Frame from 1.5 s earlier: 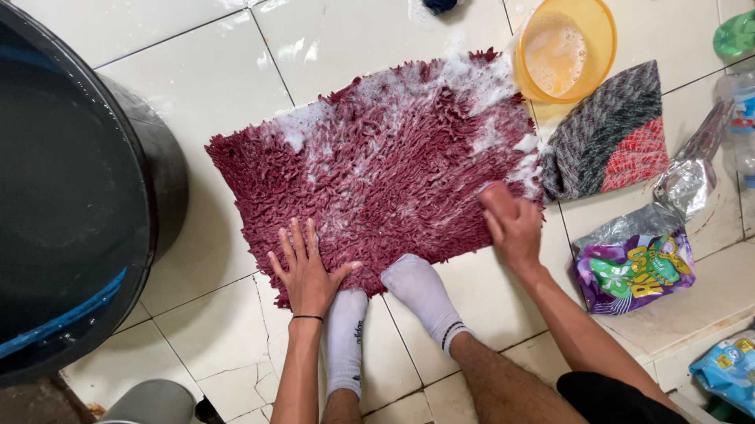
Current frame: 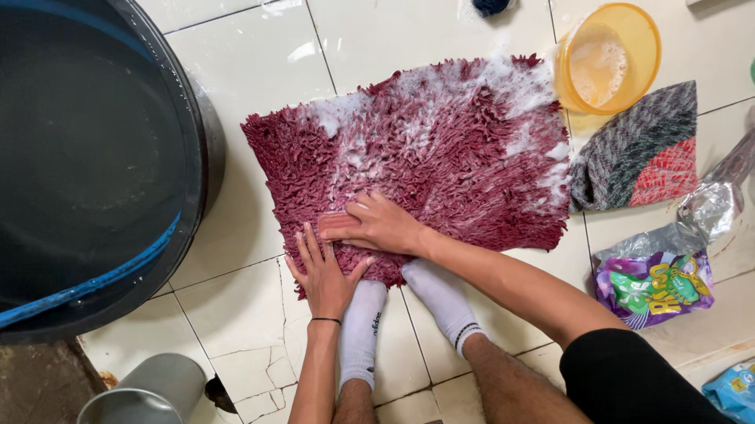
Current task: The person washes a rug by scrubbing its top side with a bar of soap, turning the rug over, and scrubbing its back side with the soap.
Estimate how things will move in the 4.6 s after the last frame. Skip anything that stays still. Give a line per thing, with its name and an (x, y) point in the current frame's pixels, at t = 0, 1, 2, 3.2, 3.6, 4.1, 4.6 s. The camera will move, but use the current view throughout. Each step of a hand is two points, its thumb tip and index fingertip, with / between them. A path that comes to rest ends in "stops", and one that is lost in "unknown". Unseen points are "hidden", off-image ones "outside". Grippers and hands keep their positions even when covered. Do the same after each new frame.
maroon shaggy rug: (407, 168) (407, 168) (412, 169) (407, 136) (409, 132) (407, 137) (396, 140)
reddish soap bar: (344, 225) (557, 253) (580, 270) stops
left hand: (372, 261)/(319, 227) (323, 289)/(312, 261) (309, 280)/(304, 268) (288, 178)/(258, 173) (315, 214)/(288, 198) (280, 199)/(264, 197) (281, 211)/(284, 202)
right hand: (344, 235)/(321, 226) (541, 267)/(556, 239) (532, 221)/(530, 221) (524, 143)/(561, 126) (528, 136)/(556, 127) (541, 133)/(560, 132) (541, 123)/(531, 117)

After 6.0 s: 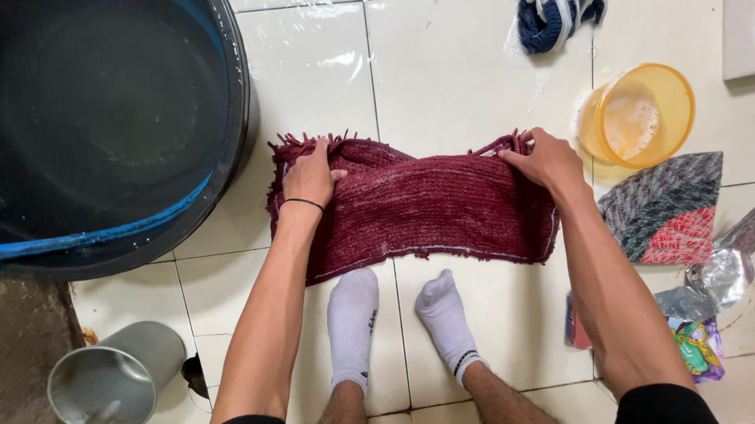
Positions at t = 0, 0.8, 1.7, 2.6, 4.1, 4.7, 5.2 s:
maroon shaggy rug: (419, 206) (418, 165) (422, 190) stops
reddish soap bar: (577, 322) (577, 322) (577, 322) (577, 322) (634, 129) (621, 127) (481, 223)
left hand: (339, 165)/(319, 138) (368, 186)/(350, 147) (369, 198)/(365, 188) (386, 219)/(365, 183) (424, 251)/(414, 221) stops
right hand: (505, 155)/(527, 146) (486, 199)/(504, 169) (502, 192)/(504, 184) (494, 253)/(507, 226) (618, 124)/(651, 110) (601, 138)/(629, 115) (471, 231)/(472, 211)

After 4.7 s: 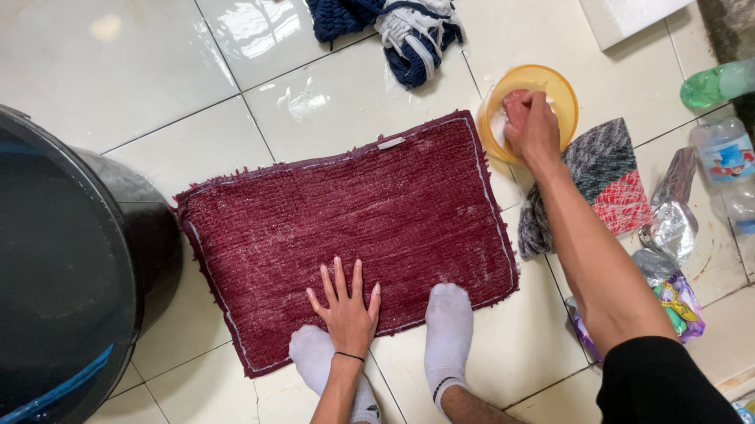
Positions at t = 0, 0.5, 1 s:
reddish soap bar: (518, 114) (413, 247) (408, 204)
right hand: (507, 127)/(523, 101) (411, 255)/(406, 236) (405, 217)/(401, 197)

